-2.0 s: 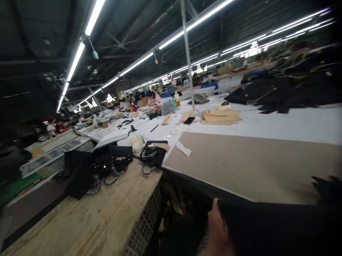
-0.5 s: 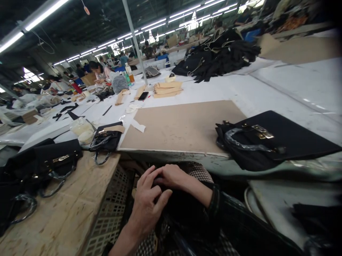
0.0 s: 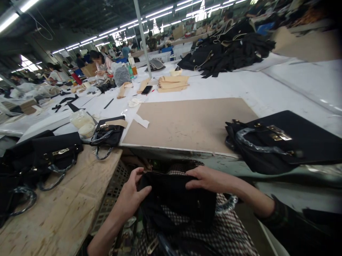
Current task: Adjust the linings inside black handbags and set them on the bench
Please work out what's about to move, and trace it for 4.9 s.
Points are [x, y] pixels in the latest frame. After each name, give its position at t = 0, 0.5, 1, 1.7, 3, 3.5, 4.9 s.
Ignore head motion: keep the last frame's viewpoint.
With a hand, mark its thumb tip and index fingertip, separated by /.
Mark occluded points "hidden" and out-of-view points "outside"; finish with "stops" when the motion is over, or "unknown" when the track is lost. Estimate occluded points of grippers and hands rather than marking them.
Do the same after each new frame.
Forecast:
black handbag with gold hardware: [179, 206] [188, 207] [205, 215] [207, 225] [225, 238] [222, 237] [223, 233]
left hand: [150, 185]/[146, 171] [160, 176]/[163, 170] [188, 185]/[189, 184] [175, 191]/[169, 199] [187, 215]/[183, 224] [187, 218]/[184, 225] [185, 216]/[183, 224]
right hand: [186, 185]/[190, 188] [198, 180]/[198, 184] [221, 196]/[209, 182] [200, 184]/[207, 192] [214, 220]/[186, 196] [218, 214]/[196, 190] [209, 197]/[207, 202]

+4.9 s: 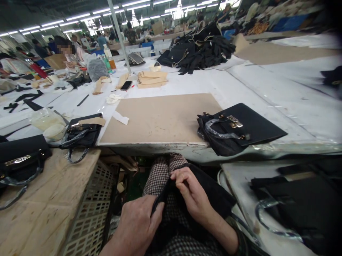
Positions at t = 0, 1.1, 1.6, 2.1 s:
black handbag with gold hardware: [190, 210] [166, 212] hidden hidden
left hand: [159, 203]/[158, 211] [148, 203]/[146, 214] unknown
right hand: [179, 182]/[178, 186] [180, 173]/[175, 167] [222, 158]/[207, 157] [226, 171]/[216, 168]

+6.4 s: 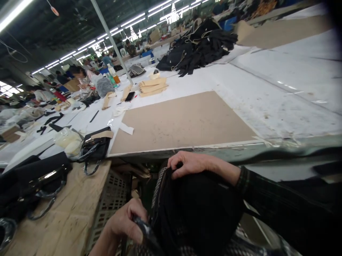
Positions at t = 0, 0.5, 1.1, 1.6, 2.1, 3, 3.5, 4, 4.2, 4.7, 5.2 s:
black handbag with gold hardware: [195, 210] [193, 208] [191, 198] [190, 196] [187, 202] [192, 213] [196, 214] [193, 223] [189, 226] [190, 220] [194, 222]
left hand: [143, 237]/[137, 229] [153, 203]/[148, 184] [161, 183]/[162, 181] [162, 180]/[163, 179] [166, 174]/[164, 180] [161, 187]/[157, 191] [174, 177]/[176, 175] [167, 184]/[180, 186] [164, 203]/[173, 200] [189, 188]/[192, 194] [191, 190]/[188, 197]
right hand: [174, 179]/[179, 177] [180, 169]/[187, 174] [179, 165]/[181, 167] [175, 164]/[179, 164] [170, 168]/[168, 169] [171, 173]/[172, 175] unknown

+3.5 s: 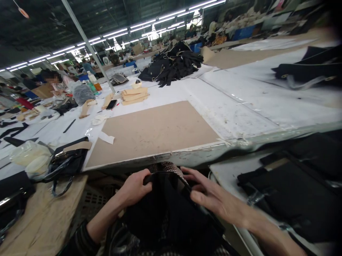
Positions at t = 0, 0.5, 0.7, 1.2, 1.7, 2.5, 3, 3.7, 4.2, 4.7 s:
black handbag with gold hardware: [171, 217] [166, 226] [162, 231] [163, 224] [167, 225] [169, 232] [166, 228] [167, 225] [168, 225] [168, 228]
left hand: [151, 183]/[153, 181] [142, 191]/[155, 191] [139, 212]/[149, 207] [162, 192]/[166, 198] [164, 193]/[163, 201] [189, 202]/[183, 207] [167, 193]/[157, 198] [161, 188]/[155, 196] [161, 189]/[157, 197] [164, 190]/[160, 198]

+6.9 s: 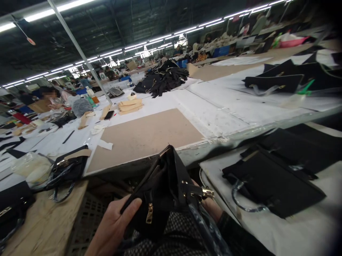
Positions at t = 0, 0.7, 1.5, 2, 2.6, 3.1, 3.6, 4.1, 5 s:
black handbag with gold hardware: [166, 192] [154, 205] [146, 200] [151, 203] [150, 205] [147, 210] [149, 204] [150, 205] [153, 207]
left hand: [142, 199]/[144, 210] [134, 202]/[138, 203] [129, 193]/[132, 188] [134, 188]/[135, 194] [137, 188]/[140, 189] [145, 183]/[139, 192] [135, 193]/[131, 203] [136, 192]/[132, 202] [156, 177]/[156, 175]
right hand: [183, 182]/[180, 182] [154, 186]/[157, 183] [148, 175]/[151, 177] [152, 175]/[155, 177] [152, 176]/[156, 177] [152, 180]/[155, 180] [157, 179]/[160, 178] [157, 173]/[160, 173] [160, 172]/[163, 174]

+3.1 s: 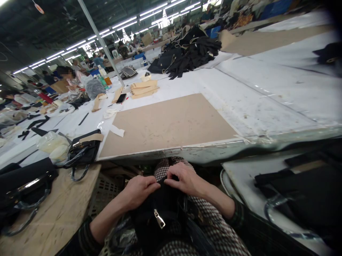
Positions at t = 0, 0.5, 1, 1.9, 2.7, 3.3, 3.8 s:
black handbag with gold hardware: [160, 217] [163, 211] [164, 211] [167, 214] stops
left hand: [158, 184]/[151, 192] [147, 193]/[142, 203] [148, 192]/[143, 202] [172, 178]/[172, 175] [173, 179]/[172, 178] [170, 179]/[176, 175] [173, 186]/[173, 171]
right hand: [166, 181]/[171, 181] [174, 182]/[178, 181] [174, 173]/[177, 174] [178, 173]/[181, 176] [179, 172]/[181, 175] [180, 182]/[183, 185] [182, 177]/[187, 182]

